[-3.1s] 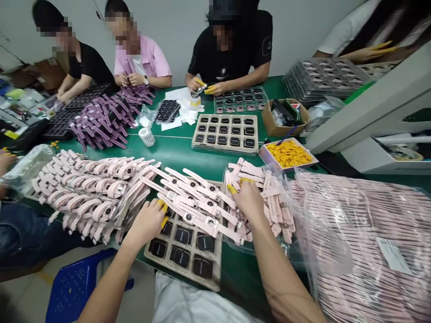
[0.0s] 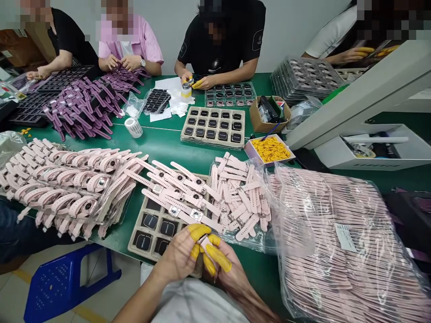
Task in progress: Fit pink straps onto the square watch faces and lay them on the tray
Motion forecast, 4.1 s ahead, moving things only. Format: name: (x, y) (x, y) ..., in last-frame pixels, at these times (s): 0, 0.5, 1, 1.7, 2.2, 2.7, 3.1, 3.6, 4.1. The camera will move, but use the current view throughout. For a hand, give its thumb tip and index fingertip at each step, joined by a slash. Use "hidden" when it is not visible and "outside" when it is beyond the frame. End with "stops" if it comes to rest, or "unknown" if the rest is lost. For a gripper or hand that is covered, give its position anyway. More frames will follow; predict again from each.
square watch face: (201, 239) (196, 236) (202, 237) (201, 238) (160, 211) (199, 235) (204, 238) (205, 244) (178, 227)
long pink perforated strap: (209, 251) (214, 249) (214, 249) (215, 247) (194, 240) (222, 257) (204, 246) (186, 234) (170, 224)
short pink buckle strap: hidden hidden hidden hidden (218, 245) (216, 245) (213, 244) (213, 246) (201, 238)
left hand: (199, 247)/(209, 231) (195, 245)/(205, 228) (198, 246)/(210, 229) (199, 249)/(208, 229) (174, 215)/(172, 212) (196, 241)/(211, 228) (200, 244)/(214, 228) (200, 254)/(215, 234) (158, 228)/(172, 221)
right hand: (206, 244)/(200, 248) (209, 240)/(207, 248) (207, 242)/(203, 247) (206, 240)/(202, 249) (210, 249)/(211, 255) (212, 246)/(213, 256) (212, 245)/(210, 253) stops

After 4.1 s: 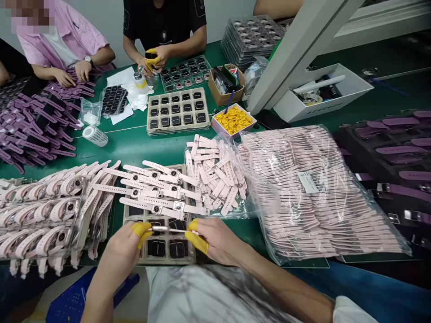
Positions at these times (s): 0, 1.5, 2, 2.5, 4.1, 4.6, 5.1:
square watch face: (160, 229) (133, 210) stops
square watch face: hidden (180, 230) (188, 233) (188, 230) (190, 234) (187, 231) (141, 222)
long pink perforated strap: (143, 232) (109, 205) stops
long pink perforated strap: hidden hidden (192, 238) (191, 236) hidden hidden (170, 247)
left hand: (139, 237)/(151, 225) (174, 239)/(179, 231) (183, 239)/(194, 224) (181, 239)/(188, 220) (188, 250)/(190, 235) (184, 245)/(184, 223) (146, 224)/(149, 217)

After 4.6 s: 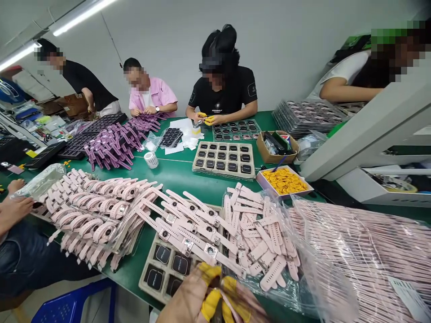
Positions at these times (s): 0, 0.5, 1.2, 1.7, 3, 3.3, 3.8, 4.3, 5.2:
square watch face: (215, 283) (173, 246) (221, 280) (218, 288) (211, 266) stops
square watch face: hidden hidden hidden hidden hidden (172, 262) (178, 261) (226, 274) (223, 272)
long pink perforated strap: hidden (202, 287) hidden hidden (201, 246) stops
long pink perforated strap: hidden hidden hidden hidden hidden hidden (294, 280) (231, 292) (233, 285)
left hand: (215, 296)/(218, 268) (184, 249)/(183, 244) (217, 290)/(228, 269) (213, 295)/(229, 277) (170, 268)/(171, 267) (172, 266)/(173, 266) (179, 270)/(182, 256) (222, 284)/(237, 266) (220, 286)/(230, 262)

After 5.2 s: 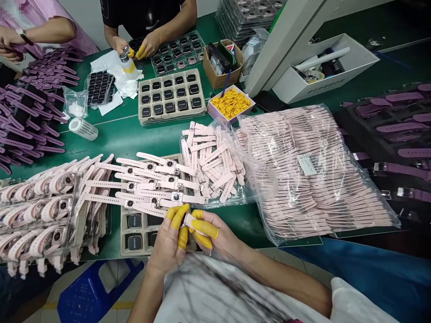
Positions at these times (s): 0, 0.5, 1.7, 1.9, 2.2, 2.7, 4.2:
square watch face: (185, 218) (182, 224) (144, 222) (141, 217) (186, 226) (184, 226) (156, 225)
long pink perforated strap: (193, 224) (192, 228) (171, 230) (172, 241) hidden hidden (138, 230)
short pink buckle strap: hidden hidden hidden (201, 224) (191, 233) (192, 230) (176, 225)
left hand: (184, 229)/(188, 208) (181, 235)/(188, 215) (149, 223)/(148, 220) (151, 218)/(150, 214) (186, 231)/(191, 214) (183, 232)/(190, 214) (135, 233)/(147, 225)
right hand: (191, 221)/(193, 230) (187, 226)/(190, 236) (186, 240)/(191, 247) (194, 234)/(198, 237) (189, 235)/(190, 241) (190, 231)/(191, 237) (186, 225)/(189, 230)

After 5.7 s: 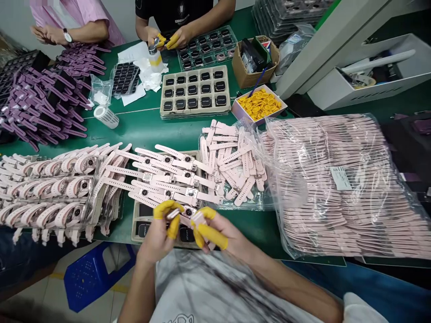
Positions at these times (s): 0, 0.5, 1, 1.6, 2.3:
square watch face: (173, 214) (186, 215) (190, 215) (136, 205) (192, 218)
long pink perforated strap: (199, 221) (194, 222) (197, 219) (169, 222) hidden
short pink buckle strap: (204, 243) hidden hidden (200, 228) (200, 223)
left hand: (173, 223)/(173, 206) (186, 222)/(194, 204) (189, 224)/(197, 205) (145, 205)/(146, 204) (192, 225)/(199, 208)
right hand: (200, 223)/(196, 226) (193, 223)/(193, 230) (195, 217)/(197, 227) (196, 234)/(198, 239) (199, 224)/(200, 230)

